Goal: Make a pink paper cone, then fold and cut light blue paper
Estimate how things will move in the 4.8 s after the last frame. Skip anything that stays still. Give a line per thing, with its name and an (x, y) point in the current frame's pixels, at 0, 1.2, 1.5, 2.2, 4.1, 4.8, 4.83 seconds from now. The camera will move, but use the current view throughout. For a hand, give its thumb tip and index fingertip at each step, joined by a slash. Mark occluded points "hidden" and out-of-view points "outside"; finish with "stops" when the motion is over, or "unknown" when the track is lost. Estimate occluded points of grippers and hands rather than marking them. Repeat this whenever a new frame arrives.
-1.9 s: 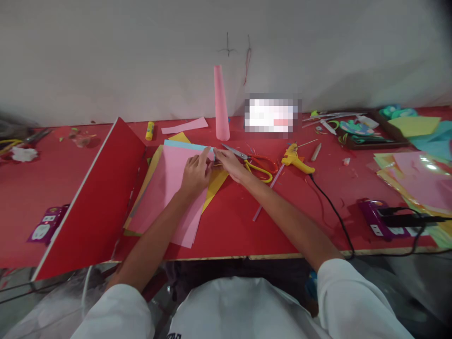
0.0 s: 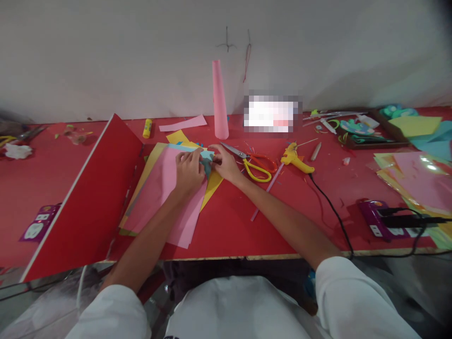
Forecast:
light blue paper sheet: (192, 150) (186, 148) (184, 145) (192, 144) (265, 180) (236, 187) (236, 187)
left hand: (198, 165)/(206, 152) (196, 163)/(205, 149) (208, 164)/(209, 144) (209, 168)/(211, 148) (207, 167)/(204, 151) (203, 156)/(206, 145) (204, 156)/(208, 145)
right hand: (211, 164)/(207, 150) (211, 160)/(209, 161) (210, 156)/(212, 158) (212, 160)/(210, 154) (296, 144)/(293, 154) (268, 156)/(275, 169) (269, 156)/(275, 169)

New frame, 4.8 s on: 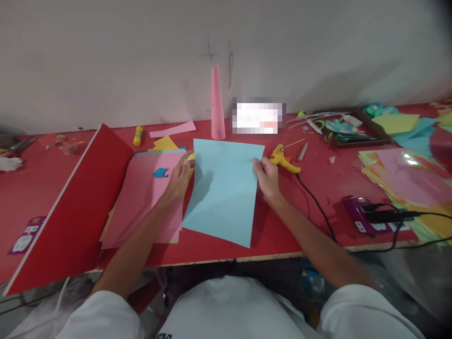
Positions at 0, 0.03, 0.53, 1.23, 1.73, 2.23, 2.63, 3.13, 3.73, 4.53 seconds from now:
light blue paper sheet: (224, 190) (224, 190) (200, 167) (196, 162) (194, 172) (191, 172) (192, 186) (222, 177) (231, 167) (234, 171)
yellow hot glue gun: (282, 159) (282, 159) (280, 158) (308, 157) stops
scissors with yellow and red handles: (237, 164) (237, 164) (237, 164) (237, 164) (229, 169) (224, 171) (217, 178) (191, 202) stops
left hand: (190, 162)/(195, 151) (192, 162)/(197, 151) (178, 154)/(173, 150) (170, 151)/(167, 148) (173, 152)/(170, 146) (170, 150)/(169, 146) (184, 158)/(185, 150) (195, 162)/(190, 151) (203, 171)/(201, 159) (212, 187)/(212, 187)
right hand: (253, 160)/(261, 172) (253, 159)/(261, 171) (284, 166)/(289, 165) (256, 167)/(255, 159) (230, 187)/(223, 181) (237, 185)/(224, 175) (219, 194)/(208, 181) (241, 167)/(245, 174) (252, 158)/(253, 162) (257, 157)/(268, 141)

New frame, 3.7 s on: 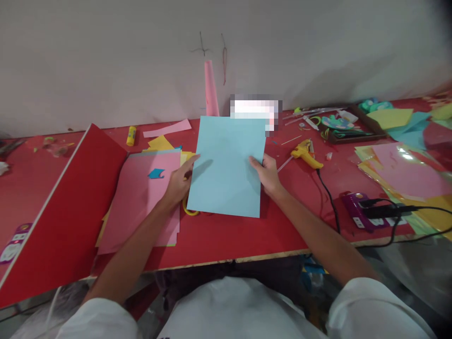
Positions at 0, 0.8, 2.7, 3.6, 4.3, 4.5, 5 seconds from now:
light blue paper sheet: (228, 167) (231, 170) (230, 163) (221, 162) (224, 183) stops
left hand: (199, 172)/(196, 159) (209, 187)/(209, 188) (198, 171)/(201, 170) (197, 167)/(192, 173) (203, 172)/(199, 159) (203, 173)/(201, 159) (198, 169)/(198, 165)
right hand: (249, 157)/(250, 160) (254, 155)/(265, 139) (253, 157)/(248, 146) (259, 153)/(244, 156) (243, 163)/(244, 152) (243, 165)/(242, 159) (243, 167)/(241, 162)

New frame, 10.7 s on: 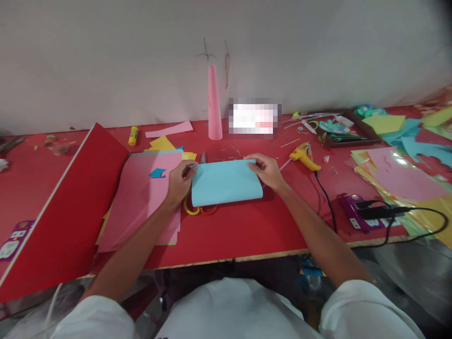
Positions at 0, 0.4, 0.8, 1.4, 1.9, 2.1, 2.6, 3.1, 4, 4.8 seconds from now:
light blue paper sheet: (225, 183) (226, 182) (226, 182) (226, 181) (230, 165) (228, 165) (228, 169) (226, 173) (231, 200) (243, 161)
left hand: (196, 167)/(197, 166) (196, 168)/(197, 167) (197, 167)/(197, 166) (197, 165)/(197, 163) (206, 142)/(203, 142) (205, 143)/(204, 144) (204, 147)/(205, 148) (212, 152)/(214, 157) (226, 171)/(222, 179) unknown
right hand: (247, 164)/(244, 160) (247, 163)/(244, 158) (246, 164)/(243, 158) (248, 162)/(244, 159) (255, 154)/(256, 154) (255, 154)/(257, 155) (254, 157)/(256, 157) (250, 159)/(252, 159) (235, 183)/(242, 189) (258, 153)/(265, 168)

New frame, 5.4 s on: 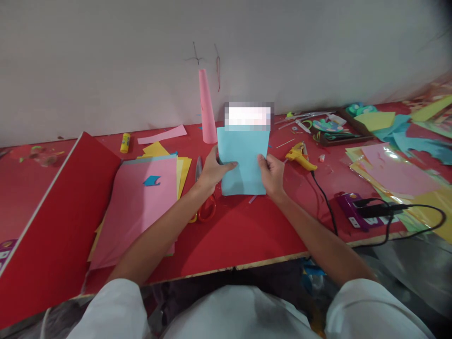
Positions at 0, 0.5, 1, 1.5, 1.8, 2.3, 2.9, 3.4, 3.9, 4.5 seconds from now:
light blue paper sheet: (243, 161) (248, 158) (238, 171) (238, 172) (237, 172) (238, 171) (246, 161) (240, 172) (243, 166) (248, 160)
left hand: (238, 163)/(228, 147) (227, 157)/(223, 156) (223, 161)/(222, 160) (216, 154)/(213, 157) (213, 146)/(208, 156) (225, 163)/(216, 175) (220, 167)/(217, 174) (230, 181)/(231, 175) (231, 182)/(229, 178) (234, 181)/(221, 184)
right hand: (259, 155)/(269, 170) (266, 150)/(274, 166) (252, 159)/(261, 171) (251, 160)/(260, 172) (251, 159)/(261, 172) (253, 157)/(263, 170) (263, 152)/(273, 165) (256, 157)/(261, 169) (259, 154)/(262, 166) (266, 151)/(270, 165)

